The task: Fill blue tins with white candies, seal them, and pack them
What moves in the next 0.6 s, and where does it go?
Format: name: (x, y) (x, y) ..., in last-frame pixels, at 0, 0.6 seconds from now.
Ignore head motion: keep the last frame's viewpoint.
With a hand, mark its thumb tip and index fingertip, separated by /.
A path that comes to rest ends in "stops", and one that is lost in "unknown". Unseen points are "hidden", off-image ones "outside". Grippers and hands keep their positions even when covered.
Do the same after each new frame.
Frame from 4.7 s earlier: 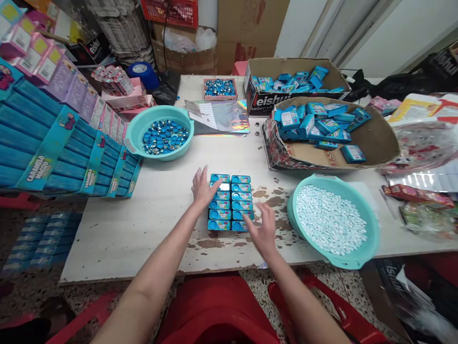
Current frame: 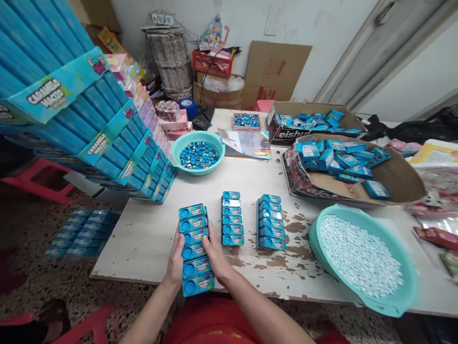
left hand: (185, 231)/(188, 223) (227, 207)/(228, 206)
right hand: (203, 235)/(206, 220) (211, 260)/(210, 249)

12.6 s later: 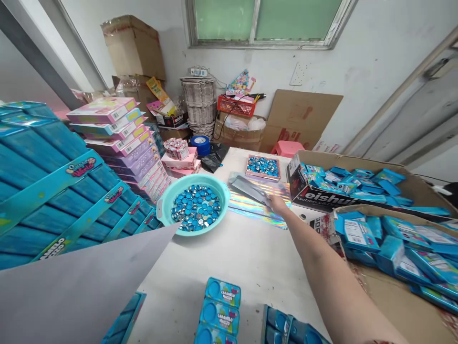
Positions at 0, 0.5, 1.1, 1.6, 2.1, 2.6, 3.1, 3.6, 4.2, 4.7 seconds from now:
full holographic sticker sheets: (250, 190) (367, 186) (376, 296) stops
right hand: (268, 199)/(266, 200) outside unknown

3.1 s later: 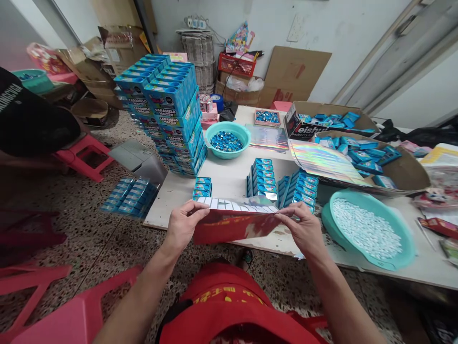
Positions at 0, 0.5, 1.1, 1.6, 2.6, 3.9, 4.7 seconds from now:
stack of blue tins: (203, 188) (203, 188) (203, 188) (203, 188) (203, 200) (228, 193) (229, 187)
partly used holographic sticker sheet: (235, 220) (236, 245) (238, 246) (234, 244) hidden (202, 223) (208, 225)
left hand: (209, 209)/(208, 209) (204, 213)/(202, 214) (213, 218)/(212, 209) (228, 229)/(227, 231) (201, 187)/(198, 183) (230, 170)/(229, 173) (208, 224)/(210, 226)
right hand: (276, 213)/(278, 214) (273, 216)/(275, 221) (264, 222)/(262, 226) (251, 227)/(250, 229) (218, 207)/(220, 205) (229, 203)/(229, 207) (214, 225)/(213, 227)

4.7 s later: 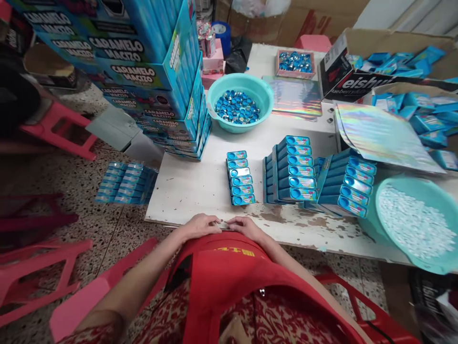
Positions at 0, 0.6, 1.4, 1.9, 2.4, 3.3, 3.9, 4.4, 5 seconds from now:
partly used holographic sticker sheet: (220, 226) (210, 220) (220, 224) (216, 220) (214, 218) (206, 212) (213, 256) (233, 246) (233, 247)
left hand: (221, 227)/(222, 226) (228, 202)/(227, 202) (227, 217)/(227, 220) (227, 211)/(226, 216) (226, 210)/(225, 214) (208, 198)/(210, 200) (213, 293)/(220, 289) (210, 242)/(212, 232) (215, 226)/(216, 221)
right hand: (228, 227)/(226, 227) (262, 202)/(261, 206) (247, 218)/(245, 212) (236, 222)/(232, 217) (234, 223)/(229, 214) (226, 223)/(223, 222) (245, 233)/(236, 226) (249, 238)/(248, 239) (248, 236)/(245, 234)

